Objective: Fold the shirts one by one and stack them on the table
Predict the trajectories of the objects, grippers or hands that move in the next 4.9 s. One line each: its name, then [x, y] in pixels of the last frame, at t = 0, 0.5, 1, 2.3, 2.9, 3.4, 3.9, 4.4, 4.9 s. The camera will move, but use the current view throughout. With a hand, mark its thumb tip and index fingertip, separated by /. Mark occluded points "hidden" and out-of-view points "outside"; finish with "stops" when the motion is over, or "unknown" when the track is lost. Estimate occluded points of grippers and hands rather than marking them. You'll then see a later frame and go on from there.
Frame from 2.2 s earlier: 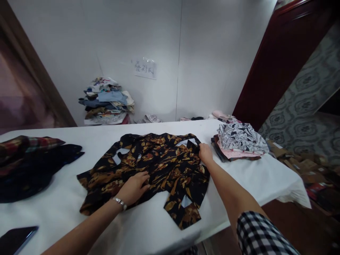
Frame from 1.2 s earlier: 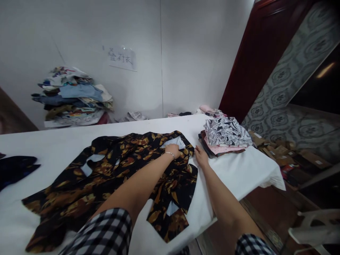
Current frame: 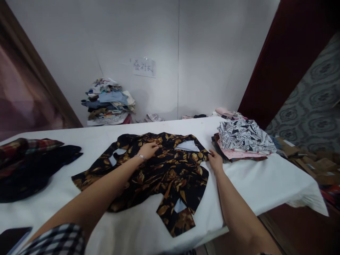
black shirt with gold floral print: [154, 166] [152, 166] [143, 172] [128, 179] [134, 153] [139, 154] [147, 165] [149, 168] [154, 166]
left hand: [158, 147]/[159, 148] [98, 207]/[102, 203] [103, 213]/[105, 198] [66, 222]/[70, 220] [85, 156]/[89, 159] [93, 177]/[85, 169] [74, 187]/[81, 180] [61, 197]/[69, 188] [98, 174]/[93, 180]

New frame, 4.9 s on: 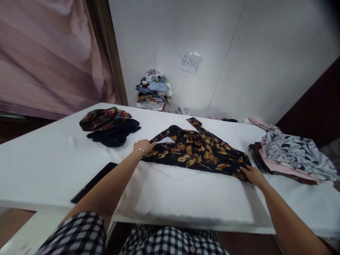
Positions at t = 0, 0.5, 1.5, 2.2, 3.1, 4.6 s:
black shirt with gold floral print: [194, 152] [193, 151] [186, 150] [183, 152] [186, 148] [191, 151]
left hand: [156, 144]/[150, 148] [157, 133]/[156, 130] [162, 153]/[160, 145] [162, 154]/[160, 146] [164, 152]/[162, 145] [143, 133]/[146, 130]
right hand: [240, 166]/[241, 169] [241, 168]/[241, 168] [222, 139]/[220, 139] [212, 129]/[211, 131] [197, 165]/[191, 161] [233, 171]/[229, 163]

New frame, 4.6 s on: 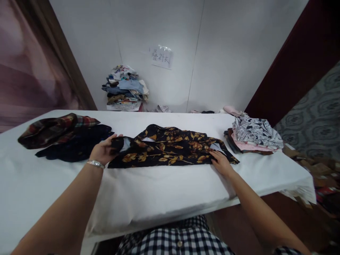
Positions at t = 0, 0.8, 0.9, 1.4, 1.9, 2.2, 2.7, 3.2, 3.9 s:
left hand: [114, 139]/[118, 135] [124, 140]/[128, 141] [125, 152]/[128, 154] [121, 125]/[123, 123] [135, 149]/[137, 150] [178, 142]/[178, 142] [176, 135]/[175, 137] [141, 151]/[137, 146] [156, 130]/[154, 128]
right hand: [213, 159]/[209, 152] [221, 150]/[218, 150] [221, 157]/[218, 158] [221, 152]/[216, 150] [218, 156]/[214, 156] [205, 151]/[204, 148] [209, 157]/[206, 154] [212, 160]/[211, 158] [201, 140]/[201, 136]

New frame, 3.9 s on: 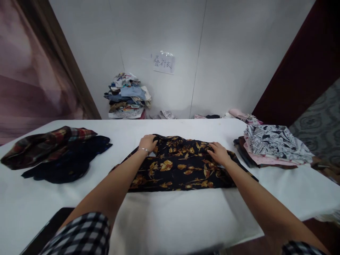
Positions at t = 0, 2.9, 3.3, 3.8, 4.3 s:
left hand: [157, 140]/[156, 138] [140, 136]/[137, 137] [150, 161]/[147, 163] [153, 155]/[147, 154] [121, 148]/[119, 150]

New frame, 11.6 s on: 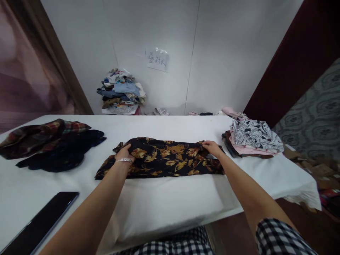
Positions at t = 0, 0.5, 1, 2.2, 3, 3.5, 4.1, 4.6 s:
right hand: [204, 145]/[202, 145] [210, 151]/[202, 145] [206, 143]/[206, 146] [184, 149]/[182, 143] [203, 152]/[201, 146] [209, 145]/[207, 143] [196, 150]/[197, 145] [216, 144]/[221, 147]

